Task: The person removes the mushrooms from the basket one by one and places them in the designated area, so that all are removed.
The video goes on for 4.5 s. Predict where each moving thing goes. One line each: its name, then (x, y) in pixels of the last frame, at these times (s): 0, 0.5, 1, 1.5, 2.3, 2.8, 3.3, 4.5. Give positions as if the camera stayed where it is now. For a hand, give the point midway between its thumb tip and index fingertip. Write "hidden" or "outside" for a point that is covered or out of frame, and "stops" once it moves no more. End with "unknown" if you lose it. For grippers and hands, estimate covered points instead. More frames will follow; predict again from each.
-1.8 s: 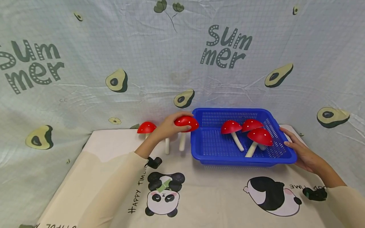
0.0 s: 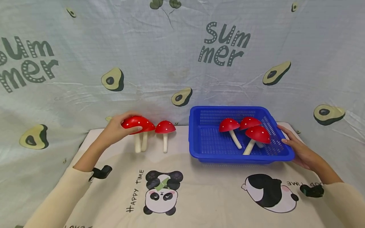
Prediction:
red-capped toy mushroom: (136, 130) (123, 131) (119, 133) (119, 134) (122, 133) (124, 135) (123, 137) (126, 131)
left hand: (139, 122) (123, 125) (117, 127) (116, 128) (118, 128) (121, 130) (122, 133) (126, 128)

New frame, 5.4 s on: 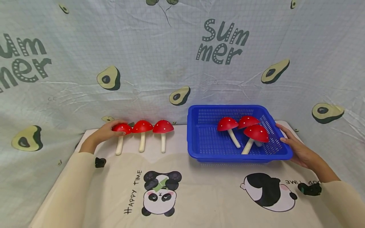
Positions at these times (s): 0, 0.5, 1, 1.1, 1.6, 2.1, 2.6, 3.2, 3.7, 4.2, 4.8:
left hand: (124, 129) (125, 128) (121, 124) (121, 124) (135, 121) (157, 126) (177, 130) (194, 127) (207, 115) (218, 98) (221, 100)

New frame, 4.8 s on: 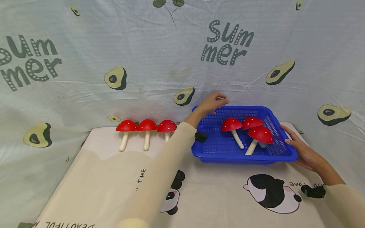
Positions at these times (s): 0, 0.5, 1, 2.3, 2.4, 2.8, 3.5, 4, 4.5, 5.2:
red-capped toy mushroom: (233, 129) (233, 129) (232, 131) (233, 117) (232, 114) (229, 113) (216, 113) (204, 115) (194, 117) (183, 122)
left hand: (225, 100) (229, 118) (230, 124) (236, 111) (234, 108) (233, 106) (222, 103) (207, 105) (198, 108) (189, 113)

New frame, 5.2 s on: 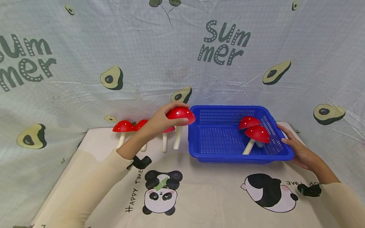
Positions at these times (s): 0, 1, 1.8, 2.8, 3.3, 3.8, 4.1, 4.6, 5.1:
red-capped toy mushroom: (180, 123) (167, 129) (162, 140) (164, 162) stops
left hand: (186, 113) (171, 119) (165, 131) (168, 154) (162, 156) (163, 155) (164, 154) (164, 150) (163, 136)

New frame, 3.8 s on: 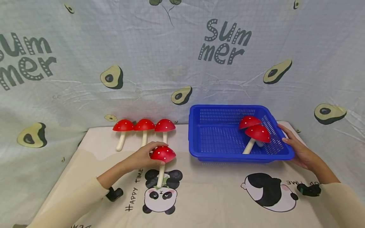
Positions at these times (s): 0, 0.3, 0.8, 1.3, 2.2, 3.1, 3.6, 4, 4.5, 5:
red-capped toy mushroom: (163, 161) (164, 160) (155, 163) stops
left hand: (164, 154) (165, 154) (165, 149) (163, 135) (189, 117) (224, 117) (238, 116) (247, 120) (259, 126) (258, 128)

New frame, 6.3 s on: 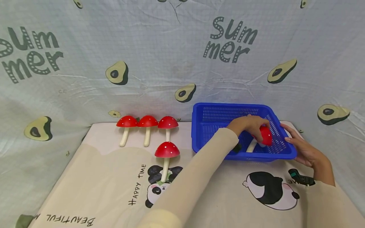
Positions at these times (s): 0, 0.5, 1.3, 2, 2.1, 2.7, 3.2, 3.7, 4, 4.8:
red-capped toy mushroom: (260, 137) (257, 132) (245, 121) (221, 115) (218, 117) (199, 119) (184, 123) (173, 126) (169, 127) (162, 129)
left hand: (264, 136) (264, 131) (252, 118) (229, 109) (225, 112) (205, 113) (191, 114) (181, 116) (177, 119) (167, 121)

